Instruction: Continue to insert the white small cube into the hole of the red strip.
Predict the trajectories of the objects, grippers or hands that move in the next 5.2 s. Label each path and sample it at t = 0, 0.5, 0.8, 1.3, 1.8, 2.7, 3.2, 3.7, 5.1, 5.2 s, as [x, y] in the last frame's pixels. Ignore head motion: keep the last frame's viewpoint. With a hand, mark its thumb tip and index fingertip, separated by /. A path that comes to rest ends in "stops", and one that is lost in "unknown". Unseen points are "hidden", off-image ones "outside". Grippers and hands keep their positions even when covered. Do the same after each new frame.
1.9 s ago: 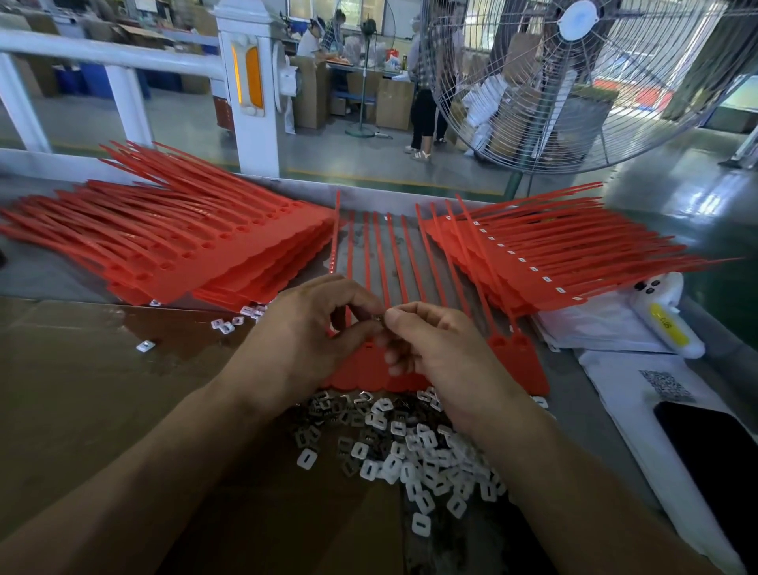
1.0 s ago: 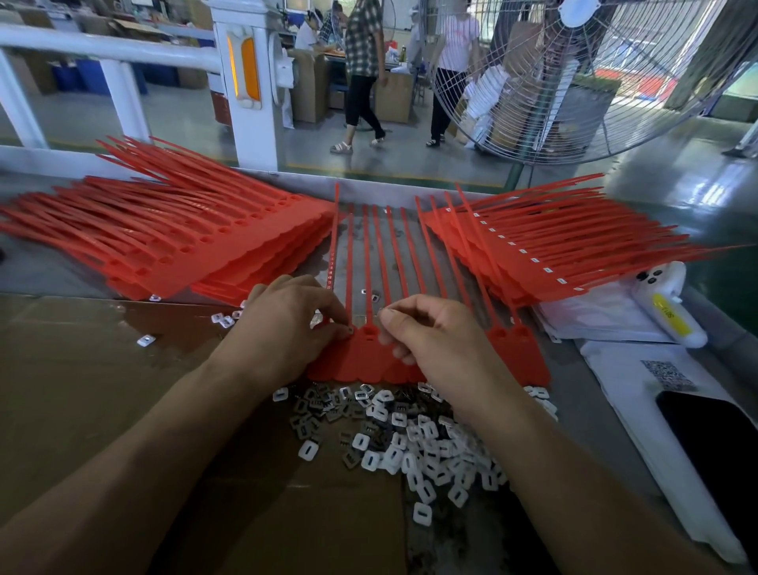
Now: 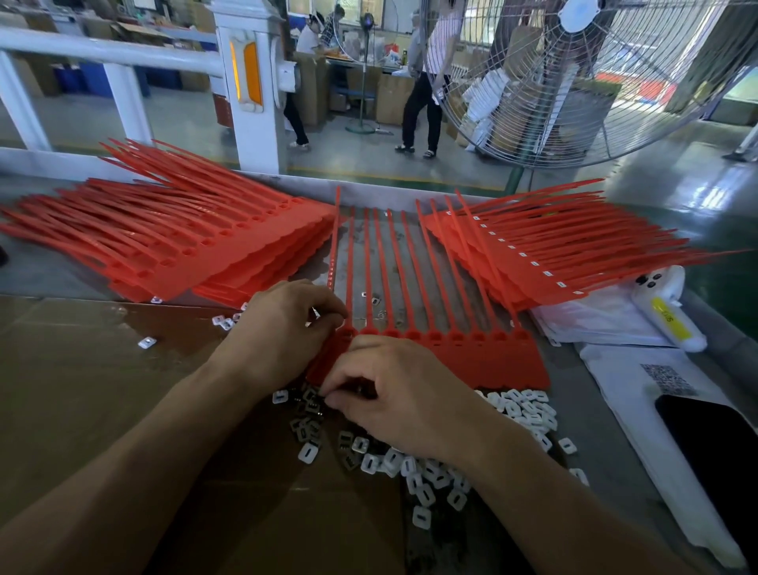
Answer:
small metal insert: hidden [380, 317] [379, 303] [381, 319] [373, 332] stops
small metal insert: hidden hidden hidden hidden hidden hidden hidden [348, 382] [379, 321] [382, 319]
left hand: [337, 312]/[350, 311] [373, 327]/[380, 316] [376, 316]/[373, 314] [377, 321]/[381, 313] [374, 323]/[373, 317] [339, 303]/[360, 297] [346, 305]/[362, 299] [344, 303]/[362, 299] [383, 330]/[379, 327] [383, 330]/[378, 323]
right hand: [326, 393]/[319, 390] [389, 311]/[378, 323] [388, 300]/[377, 327] [389, 307]/[374, 322] [410, 293]/[397, 315] [339, 395]/[341, 383] [337, 407]/[338, 398] [348, 382]/[346, 381] [385, 313]/[377, 322] [390, 311]/[384, 322]

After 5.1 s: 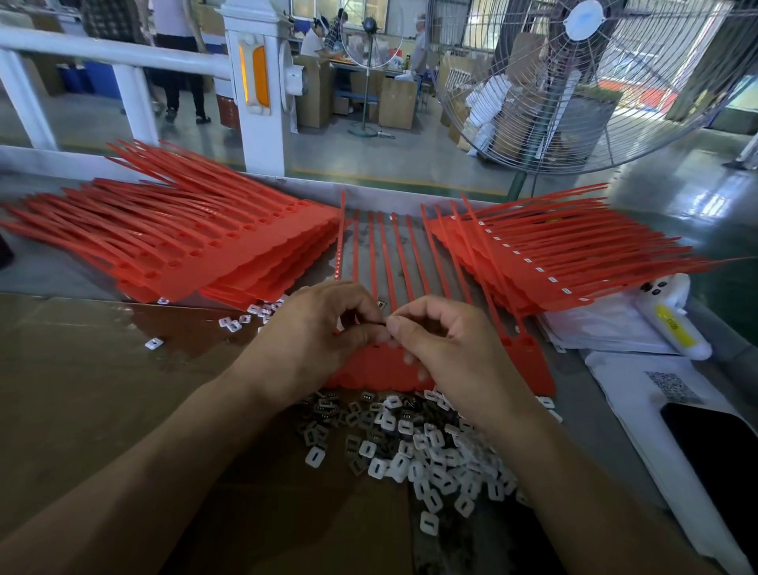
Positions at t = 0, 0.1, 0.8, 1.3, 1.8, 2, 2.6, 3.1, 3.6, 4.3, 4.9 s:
small metal insert: [386, 325] [389, 323] [396, 337] [397, 338] [398, 341] [400, 340] [397, 337] hidden hidden [398, 340] [398, 340]
left hand: [390, 334]/[386, 331] [389, 334]/[384, 327] [365, 336]/[360, 318] stops
right hand: [392, 318]/[384, 326] [398, 315]/[391, 326] [396, 327]/[399, 333] [400, 329]/[397, 333] [408, 333]/[391, 330] [412, 330]/[393, 326] [413, 329]/[393, 327] [364, 384]/[357, 375] [350, 407]/[348, 398] [425, 332]/[420, 324] [421, 339]/[409, 332]

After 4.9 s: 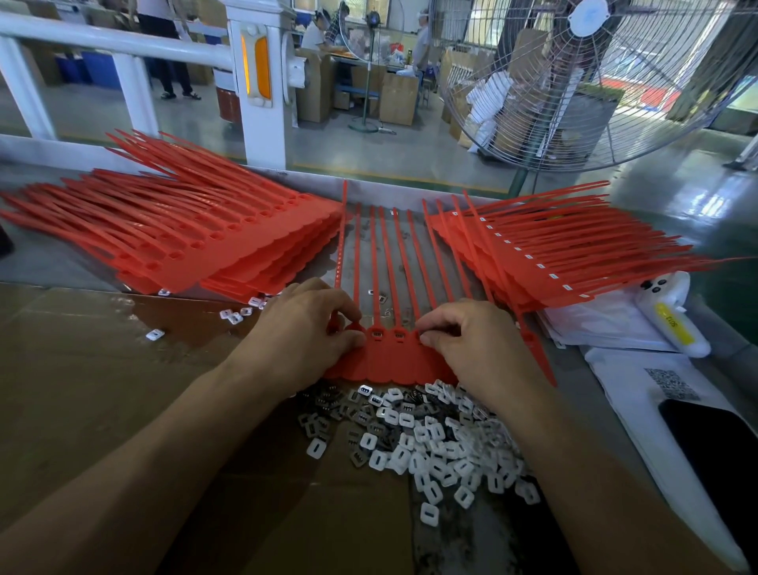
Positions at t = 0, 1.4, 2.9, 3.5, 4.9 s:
small metal insert: hidden [364, 390] [439, 332] stops
right hand: [422, 333]/[410, 326] [366, 393]/[371, 390] [444, 321]/[439, 329] [441, 326]/[443, 333] [454, 322]/[435, 323]

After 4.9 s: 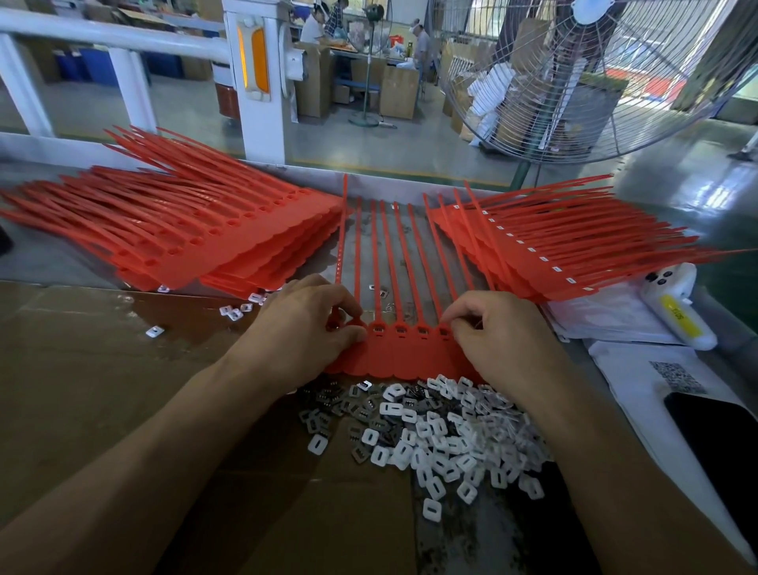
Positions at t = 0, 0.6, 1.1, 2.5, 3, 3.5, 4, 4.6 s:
small metal insert: hidden hidden [379, 358] [401, 338] [454, 304] [469, 309] [469, 324] [464, 331]
right hand: [456, 318]/[437, 318] [364, 403]/[357, 392] [380, 363]/[379, 360] [404, 338]/[397, 335] [455, 304]/[452, 301] [472, 302]/[467, 312] [471, 311]/[470, 326] [462, 319]/[467, 331]

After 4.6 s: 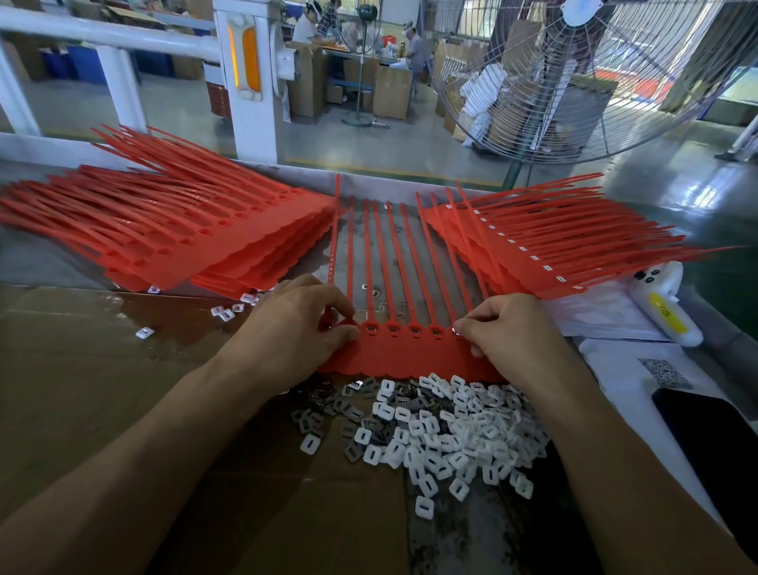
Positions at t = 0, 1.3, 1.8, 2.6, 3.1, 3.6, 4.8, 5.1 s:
small metal insert: hidden hidden [360, 385] [387, 321] [487, 304] [480, 330] hidden hidden
right hand: [454, 318]/[459, 330] [360, 390]/[360, 378] [360, 384]/[363, 384] [393, 326]/[383, 322] [495, 296]/[489, 302] [479, 318]/[480, 329] [437, 299]/[443, 315] [371, 373]/[367, 370]

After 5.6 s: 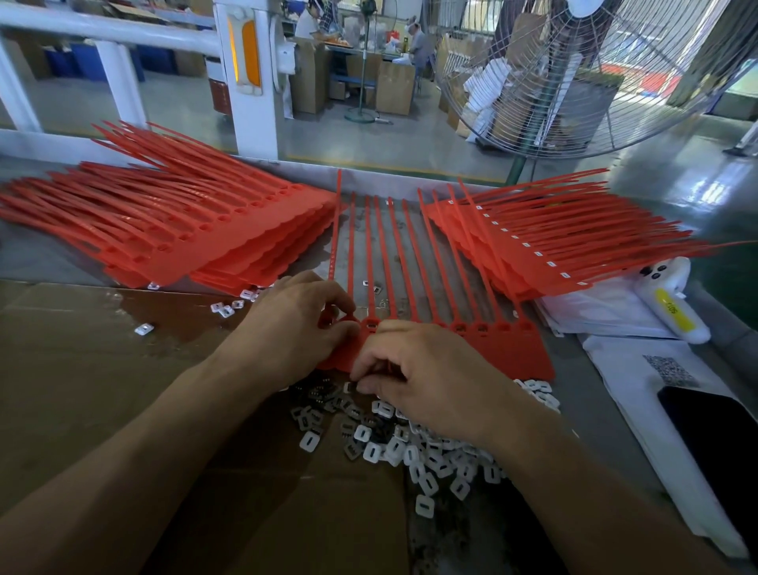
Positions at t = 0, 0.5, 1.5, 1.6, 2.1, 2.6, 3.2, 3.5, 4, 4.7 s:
small metal insert: [354, 383] [361, 349] [493, 311] [496, 313] [498, 326] stops
small metal insert: hidden hidden hidden hidden hidden hidden hidden hidden [344, 387] [507, 301]
right hand: [355, 384]/[350, 379] [365, 348]/[364, 354] [497, 315]/[490, 312] [502, 317]/[494, 313] [500, 324]/[494, 323] [507, 310]/[502, 314] [379, 375]/[372, 367] [345, 385]/[336, 374] [340, 389]/[342, 380] [507, 306]/[505, 303]

